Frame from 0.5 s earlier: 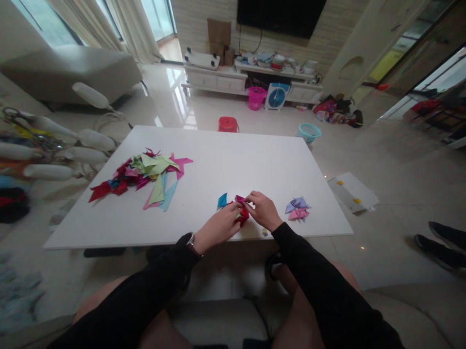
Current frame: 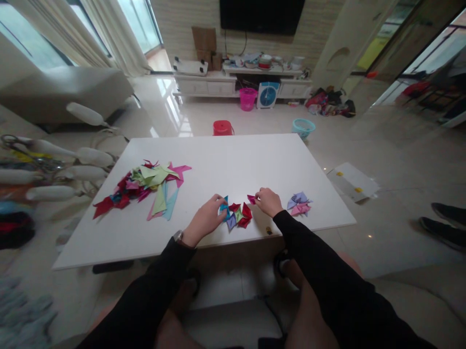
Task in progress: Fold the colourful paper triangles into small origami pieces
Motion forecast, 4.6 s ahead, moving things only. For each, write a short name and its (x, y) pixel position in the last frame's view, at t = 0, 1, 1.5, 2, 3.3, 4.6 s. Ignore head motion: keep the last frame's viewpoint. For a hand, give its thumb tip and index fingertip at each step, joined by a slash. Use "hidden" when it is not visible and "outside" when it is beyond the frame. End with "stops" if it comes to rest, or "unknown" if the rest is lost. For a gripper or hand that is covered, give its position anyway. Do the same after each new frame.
small magenta origami piece: (252, 199) (237, 201) stops
light green folded paper triangle: (159, 202) (159, 202) (159, 202) hidden (245, 196) (237, 208)
left hand: (227, 210)/(229, 208) (216, 213)/(218, 210) (172, 207)/(168, 199) unknown
right hand: (255, 198)/(256, 201) (239, 200)/(243, 201) (248, 202)/(249, 203) (252, 202)/(252, 203) (244, 192)/(245, 197) (240, 199)/(244, 193)

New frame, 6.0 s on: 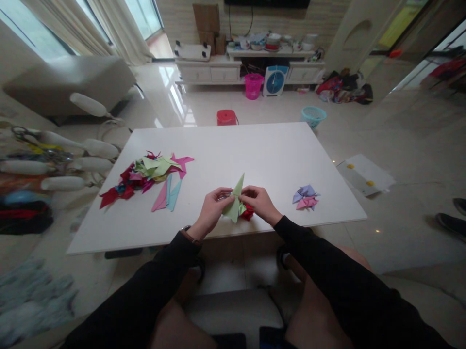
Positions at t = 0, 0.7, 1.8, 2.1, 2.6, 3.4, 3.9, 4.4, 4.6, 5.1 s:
light green folded paper triangle: (235, 203) (237, 203) (240, 206) (242, 209) (244, 207) (245, 206) (244, 207) (242, 204) (235, 195) (247, 164)
left hand: (237, 197)/(234, 193) (236, 196)/(236, 197) (238, 197)/(238, 200) (236, 195)/(235, 197) (237, 198)/(235, 195) (239, 201)/(236, 196) (238, 202)/(236, 198) (234, 198)/(233, 195) (226, 191)/(223, 189) (225, 193)/(225, 188)
right hand: (237, 197)/(239, 197) (238, 195)/(240, 198) (239, 196)/(241, 199) (237, 200)/(240, 204) (238, 197)/(241, 202) (239, 196)/(242, 201) (238, 197)/(241, 202) (237, 198)/(240, 202) (238, 196)/(240, 197) (247, 166)/(251, 166)

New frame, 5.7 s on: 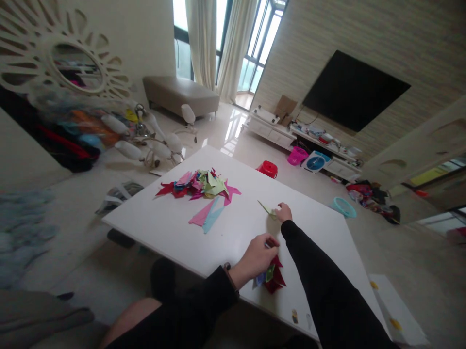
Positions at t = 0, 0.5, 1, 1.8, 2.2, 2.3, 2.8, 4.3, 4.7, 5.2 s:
light green paper pinwheel: (216, 184) (214, 183) (254, 191) (300, 251) (297, 254) (293, 248) (285, 246) (305, 254) stops
left hand: (275, 251)/(279, 248) (260, 230)/(263, 228) (265, 235)/(268, 234) (292, 282)/(298, 246) (289, 262)/(300, 249) (290, 256)/(298, 251) (293, 252)/(294, 247) (294, 257)/(292, 258) (296, 258)/(292, 261) (290, 253)/(291, 258)
right hand: (273, 202)/(274, 200) (222, 203)/(216, 196) (260, 199)/(261, 195) (319, 256)/(311, 248) (323, 258)/(311, 252) (325, 258)/(312, 250) (317, 256)/(312, 254) (331, 258)/(332, 252) stops

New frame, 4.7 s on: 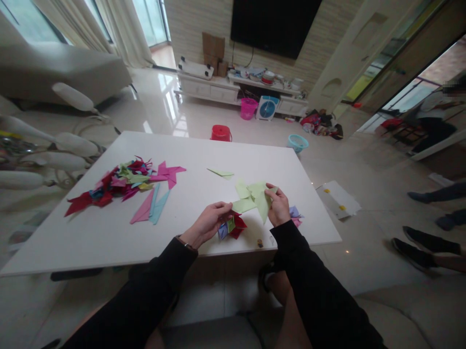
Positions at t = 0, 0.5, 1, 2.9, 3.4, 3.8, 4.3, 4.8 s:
light green paper pinwheel: (253, 197) (252, 197) (254, 195) (274, 179) stops
magenta paper pinwheel: (168, 174) (168, 174) (168, 174) (168, 174) (168, 174) (168, 174) (170, 172) (233, 202)
left hand: (233, 205)/(231, 209) (228, 203)/(230, 207) (222, 203)/(223, 201) (170, 207)/(166, 205) (184, 215)/(184, 211) (176, 211)/(177, 209) (175, 209)/(176, 208) (207, 208)/(211, 214)

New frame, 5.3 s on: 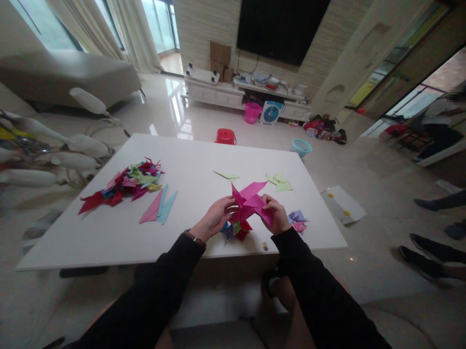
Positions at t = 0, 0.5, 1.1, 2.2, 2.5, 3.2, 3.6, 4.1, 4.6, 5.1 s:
magenta paper pinwheel: (248, 202) (244, 201) (239, 202) (239, 206) (242, 205) (244, 203) (247, 202) (241, 200) (248, 204) (254, 207)
left hand: (237, 201)/(240, 200) (239, 203)/(236, 198) (241, 204)/(236, 199) (242, 207)/(233, 200) (243, 207)/(236, 199) (245, 207)/(237, 198) (247, 206)/(238, 198) (239, 205)/(232, 197) (246, 209)/(239, 198) (253, 211)/(245, 198)
right hand: (263, 209)/(268, 206) (258, 196)/(255, 199) (249, 202)/(250, 202) (244, 209)/(244, 208) (246, 208)/(248, 208) (278, 209)/(271, 218) (277, 201)/(279, 190) (273, 197)/(284, 180) (261, 206)/(263, 188) (262, 206)/(258, 198)

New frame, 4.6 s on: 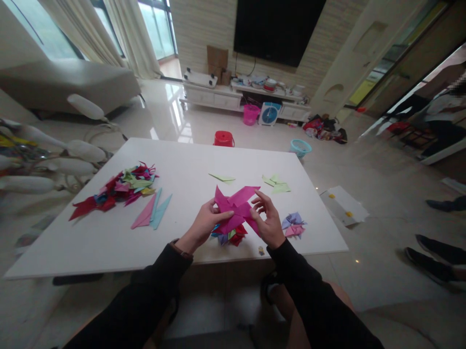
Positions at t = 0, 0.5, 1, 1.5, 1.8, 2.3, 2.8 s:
magenta paper pinwheel: (237, 208) (243, 212) (249, 206) (251, 207) (246, 212) (249, 211) (254, 204)
left hand: (237, 214)/(231, 201) (244, 215)/(238, 202) (243, 218)/(238, 206) (240, 213)/(235, 204) (224, 202)/(226, 198) (214, 204)/(217, 200) (201, 205)/(206, 200)
right hand: (252, 210)/(254, 191) (253, 210)/(249, 201) (256, 209)/(254, 199) (257, 209)/(255, 200) (257, 215)/(252, 210) (259, 213)/(253, 209) (262, 206)/(259, 201)

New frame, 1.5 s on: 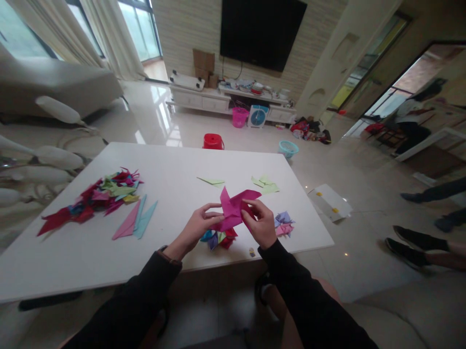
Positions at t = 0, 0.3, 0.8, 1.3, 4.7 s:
magenta paper pinwheel: (237, 208) (232, 214) (235, 212) (240, 205) (263, 183)
pink folded paper triangle: (127, 225) (127, 225) (127, 225) (127, 225) (176, 202)
left hand: (226, 215)/(223, 206) (210, 205)/(213, 200) (200, 208)/(204, 202) (187, 209)/(192, 204) (173, 211)/(176, 212)
right hand: (244, 210)/(241, 201) (243, 216)/(237, 212) (246, 214)/(240, 210) (249, 207)/(246, 202) (270, 183)/(274, 183)

